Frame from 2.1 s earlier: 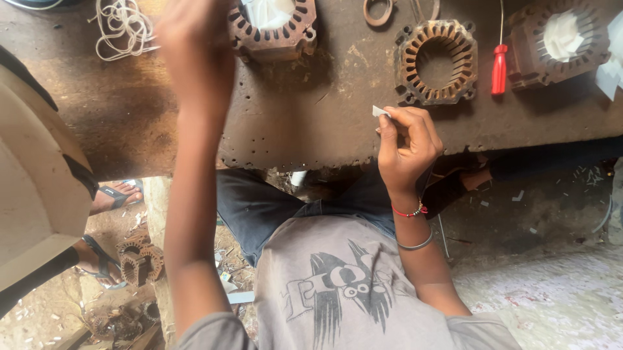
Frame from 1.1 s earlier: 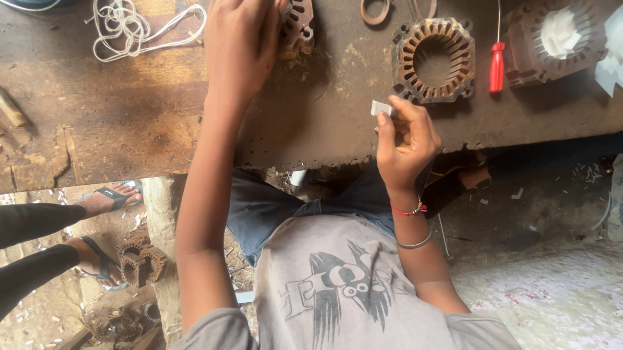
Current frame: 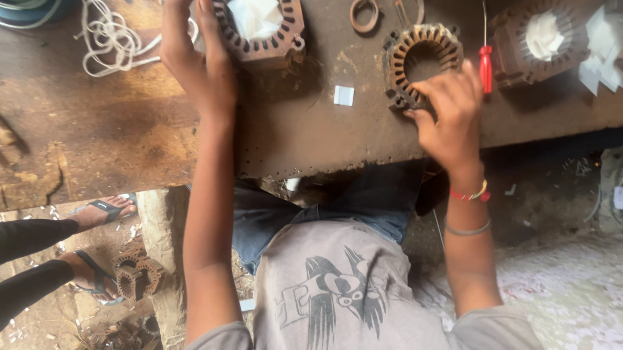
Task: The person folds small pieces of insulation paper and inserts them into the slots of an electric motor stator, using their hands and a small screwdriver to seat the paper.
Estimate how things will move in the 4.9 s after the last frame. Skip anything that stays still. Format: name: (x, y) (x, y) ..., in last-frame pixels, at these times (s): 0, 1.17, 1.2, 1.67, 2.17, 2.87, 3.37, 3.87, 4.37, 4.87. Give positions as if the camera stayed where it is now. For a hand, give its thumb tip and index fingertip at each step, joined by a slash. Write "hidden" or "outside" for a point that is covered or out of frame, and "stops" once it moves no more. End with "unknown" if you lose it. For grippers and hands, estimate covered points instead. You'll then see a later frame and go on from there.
rusty slotted motor stator core: (422, 62) (244, 15) (244, 16) (250, 18) (262, 23) (254, 25) (251, 12) (257, 18) (253, 35) (253, 35)
red-handled screwdriver: (485, 53) (485, 53) (485, 53) (485, 53) (485, 53) (485, 53) (485, 53) (485, 53) (485, 53) (469, 63)
small pale insulation paper piece: (344, 95) hidden hidden hidden (348, 111) hidden hidden hidden hidden hidden
left hand: (203, 7)/outside (189, 16)/outside (190, 16)/outside (201, 12)/outside (209, 11)/outside (199, 13)/outside (201, 6)/outside outside/(212, 2) (253, 111)/(235, 86) (253, 72)/(193, 31)
right hand: (411, 108)/(417, 87) (281, 50)/outside (283, 49)/(287, 1) (294, 47)/(296, 9) (355, 121)/(357, 110) (321, 31)/(326, 39) (298, 65)/(305, 41) (311, 41)/(301, 19) (466, 95)/(482, 86) (466, 93)/(477, 88)

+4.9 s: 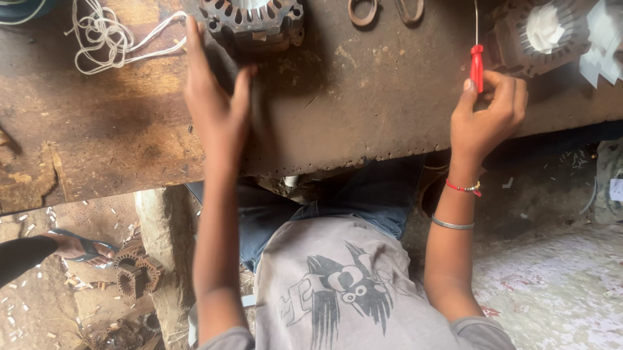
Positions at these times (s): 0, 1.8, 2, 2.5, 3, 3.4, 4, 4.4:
red-handled screwdriver: (477, 52) (469, 60) (476, 70) (367, 160) (348, 135) (346, 123) (368, 169) (345, 151)
small pale insulation paper piece: hidden hidden (343, 114) (326, 136) (330, 130) (331, 127) (325, 162) (327, 138)
left hand: (254, 64)/(193, 23) outside (329, 118)/(338, 105) (334, 176)/(338, 142) (328, 162)/(333, 136) (326, 159)/(332, 133) (319, 177)/(327, 168) (318, 166)/(332, 141)
right hand: (472, 83)/(483, 78) (454, 81)/(470, 79) (472, 76)/(481, 83) (378, 168)/(372, 153) (372, 156)/(357, 138) (374, 151)/(356, 130) (368, 175)/(351, 147) (363, 166)/(349, 146)

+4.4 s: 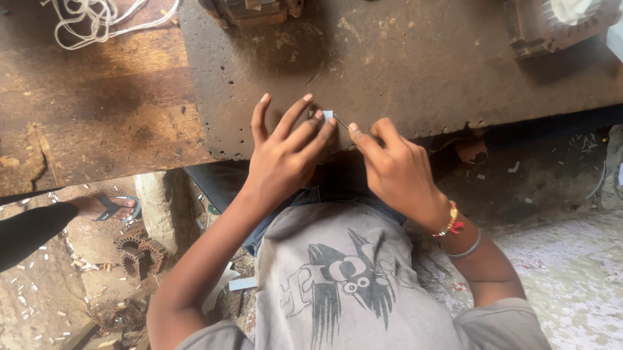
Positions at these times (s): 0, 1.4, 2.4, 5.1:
red-handled screwdriver: (347, 126) (345, 110) (340, 125) (398, 100)
small pale insulation paper piece: (326, 116) (330, 128) (321, 111) hidden
left hand: (316, 147)/(332, 120) (320, 132)/(322, 121) (320, 146)/(329, 109) unknown
right hand: (365, 146)/(350, 125) (367, 133)/(350, 108) (372, 144)/(344, 122) (400, 107)/(393, 86)

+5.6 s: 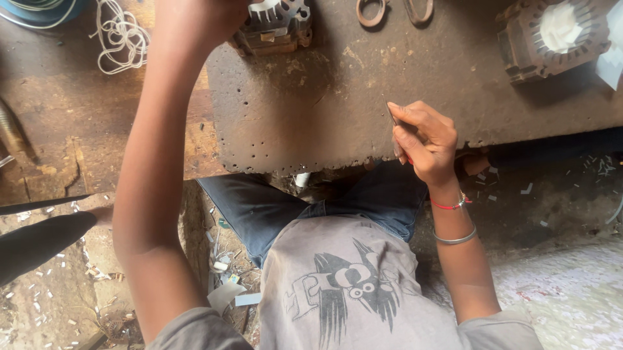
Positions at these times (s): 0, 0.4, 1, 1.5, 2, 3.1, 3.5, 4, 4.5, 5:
red-handled screwdriver: (395, 121) (393, 122) (350, 147) hidden hidden (338, 159) (343, 138) (351, 109) (337, 143) (332, 147)
small pale insulation paper piece: hidden (330, 107) (336, 142) (330, 145) (330, 145) (322, 146) (323, 145) (325, 143) (319, 149) (316, 145)
right hand: (398, 128)/(391, 109) (397, 129)/(390, 112) (375, 157)/(354, 140) (373, 153)/(356, 135) (374, 153)/(356, 135) (372, 170)/(347, 158) (347, 145)/(342, 121) (366, 129)/(357, 108) (365, 159)/(342, 142) (361, 163)/(339, 146)

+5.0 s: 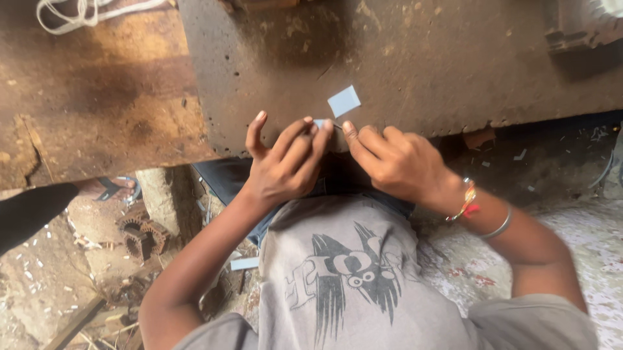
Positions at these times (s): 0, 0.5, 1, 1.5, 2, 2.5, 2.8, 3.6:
red-handled screwdriver: (339, 126) (407, 126) (406, 118) (400, 112) (368, 112) (362, 131) (361, 116) (369, 170)
small pale insulation paper piece: (320, 124) (310, 149) hidden hidden hidden hidden hidden hidden
small pale insulation paper piece: (344, 101) (344, 101) (344, 101) (346, 109) (347, 118) (345, 121) (346, 117) (339, 126)
left hand: (316, 142)/(328, 122) (322, 149)/(329, 142) unknown
right hand: (371, 146)/(347, 126) (404, 114)/(391, 99) (410, 116)/(401, 99) (403, 119)/(395, 101) (390, 128)/(375, 109) (390, 149)/(368, 126) (393, 146)/(367, 115) (393, 184)/(378, 169)

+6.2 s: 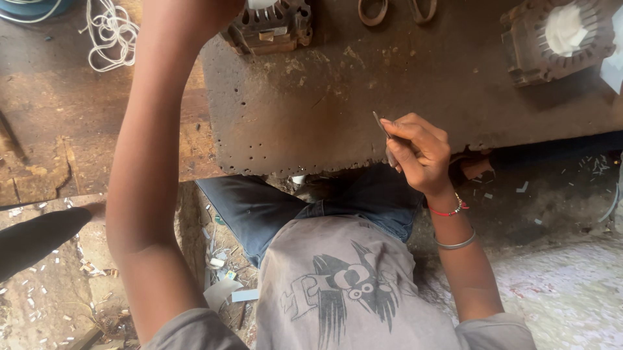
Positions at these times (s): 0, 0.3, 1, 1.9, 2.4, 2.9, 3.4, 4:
red-handled screwdriver: (385, 130) (387, 130) (347, 147) (346, 150) (339, 162) (339, 159) (340, 155) hidden
right hand: (392, 138)/(384, 124) (395, 138)/(387, 125) (368, 162)/(352, 144) (377, 164)/(354, 147) (375, 172)/(348, 162) (381, 177)/(356, 160) (377, 170)/(349, 152) (374, 161)/(353, 152)

